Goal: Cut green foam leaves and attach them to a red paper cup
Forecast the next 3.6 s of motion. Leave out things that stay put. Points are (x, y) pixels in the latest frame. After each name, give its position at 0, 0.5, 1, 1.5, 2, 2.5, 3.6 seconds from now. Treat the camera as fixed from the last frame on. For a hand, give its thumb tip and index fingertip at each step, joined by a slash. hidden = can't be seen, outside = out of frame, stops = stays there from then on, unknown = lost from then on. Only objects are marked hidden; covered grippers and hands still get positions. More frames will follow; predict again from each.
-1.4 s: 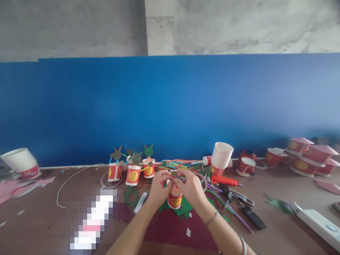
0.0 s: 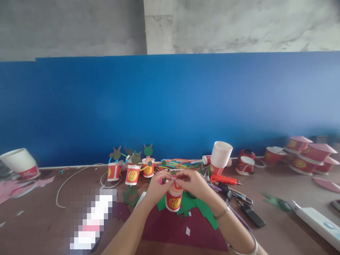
red paper cup with pink straw arms: (174, 198) (173, 188) (172, 188) (171, 184) stops
left hand: (173, 181)/(173, 184) (170, 179)/(173, 180) (169, 176)/(169, 177) (171, 179)/(172, 178) (171, 182)/(174, 180) stops
right hand: (177, 181)/(175, 181) (173, 177)/(170, 180) (174, 175)/(173, 174) (173, 177)/(172, 183) (175, 179)/(174, 185) stops

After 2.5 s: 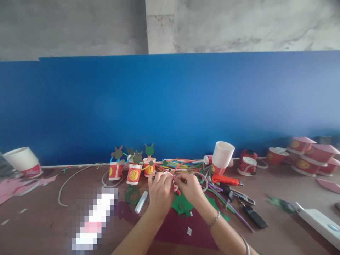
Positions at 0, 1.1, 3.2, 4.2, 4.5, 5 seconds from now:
red paper cup with pink straw arms: (174, 185) (173, 185) (156, 178) (167, 194) (172, 200) (172, 200)
round green foam cutout: hidden hidden hidden (176, 185) (174, 175) (173, 175)
left hand: (172, 180)/(175, 180) (172, 182)/(175, 180) (154, 165)/(153, 166) (167, 178)/(168, 174) (173, 182)/(174, 181) (174, 183)/(175, 181)

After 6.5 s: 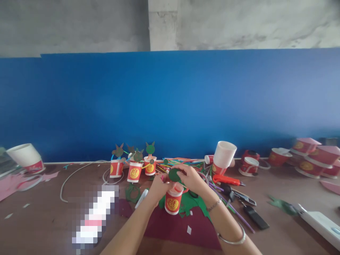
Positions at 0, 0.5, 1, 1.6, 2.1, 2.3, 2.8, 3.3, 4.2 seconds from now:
red paper cup with pink straw arms: (173, 200) (174, 199) (173, 196) (174, 199) (175, 199) (175, 199) (173, 198) (175, 192) (171, 189)
round green foam cutout: (174, 175) (174, 175) (175, 176) (173, 174) (173, 174) (173, 174) (171, 174) (166, 168) (161, 167)
left hand: (178, 184)/(174, 182) (178, 183)/(175, 182) (174, 183)/(174, 181) (176, 184)/(176, 180) (178, 181)/(176, 181) (177, 179)/(176, 180) (174, 177)/(172, 180) (171, 171)/(170, 169) (166, 167)/(165, 168)
right hand: (180, 173)/(170, 169) (179, 174)/(169, 170) (177, 174)/(170, 171) (177, 173)/(171, 170) (177, 173)/(172, 171) (177, 173)/(171, 171) (179, 166)/(175, 163) (174, 182)/(175, 172) (168, 190)/(172, 173)

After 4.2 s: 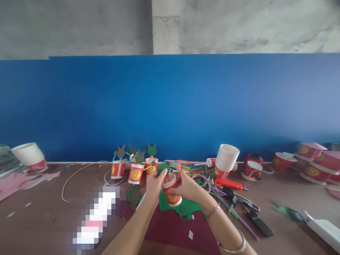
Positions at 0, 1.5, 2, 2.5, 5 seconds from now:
red paper cup with pink straw arms: (172, 192) (169, 180) (175, 180) (177, 197) (160, 174)
round green foam cutout: (163, 169) (172, 160) (184, 172) (186, 180) (159, 157)
left hand: (167, 169)/(167, 170) (176, 176)/(170, 167) (182, 188)/(176, 171) (186, 199)/(183, 184) (161, 172)/(153, 170)
right hand: (169, 193)/(173, 175) (181, 169)/(180, 161) unknown

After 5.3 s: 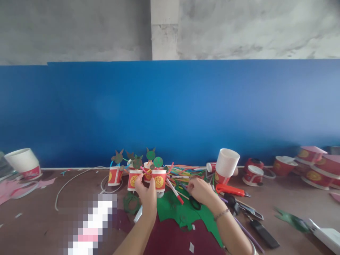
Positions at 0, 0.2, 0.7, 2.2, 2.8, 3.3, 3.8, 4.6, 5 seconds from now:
thin white tape roll: hidden hidden (192, 182) (183, 186) (184, 187) (183, 188) (182, 190) (197, 183) (197, 184)
left hand: (151, 178)/(145, 173) (172, 192)/(176, 189) (187, 216)/(192, 207) (177, 197)/(179, 196) (177, 196)/(181, 193) (176, 196)/(179, 198) (176, 198)/(179, 198) (163, 190)/(165, 189) (165, 189)/(167, 189)
right hand: (191, 188)/(190, 192) (195, 190)/(194, 191) (196, 185)/(192, 185) (182, 196)/(176, 193) (182, 196)/(177, 194) (181, 197)/(175, 194) (181, 199)/(175, 197) (192, 188)/(188, 184) (188, 192)/(184, 189)

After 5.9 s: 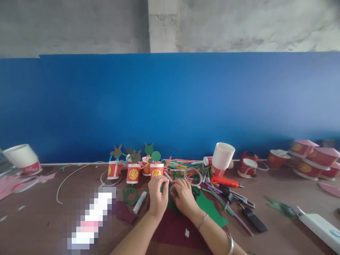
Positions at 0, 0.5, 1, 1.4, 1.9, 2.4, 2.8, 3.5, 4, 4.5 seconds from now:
small green foam piece: hidden hidden hidden hidden hidden hidden hidden (180, 184) (188, 185) (182, 187)
left hand: (166, 182)/(168, 183) (170, 185)/(171, 181) (172, 187)/(171, 180) (172, 186)/(172, 180) (173, 186)/(172, 182) (172, 185)/(172, 181) (172, 185)/(171, 180) (175, 186)/(175, 191) (174, 183)/(174, 183) (176, 186)/(176, 192)
right hand: (175, 192)/(171, 192) (180, 182)/(176, 182) (179, 185)/(175, 186) (180, 184)/(175, 185) (180, 184)/(175, 185) (180, 184)/(175, 185) (180, 184)/(175, 186) (180, 185)/(177, 180) (183, 180)/(182, 184) (179, 184)/(177, 187)

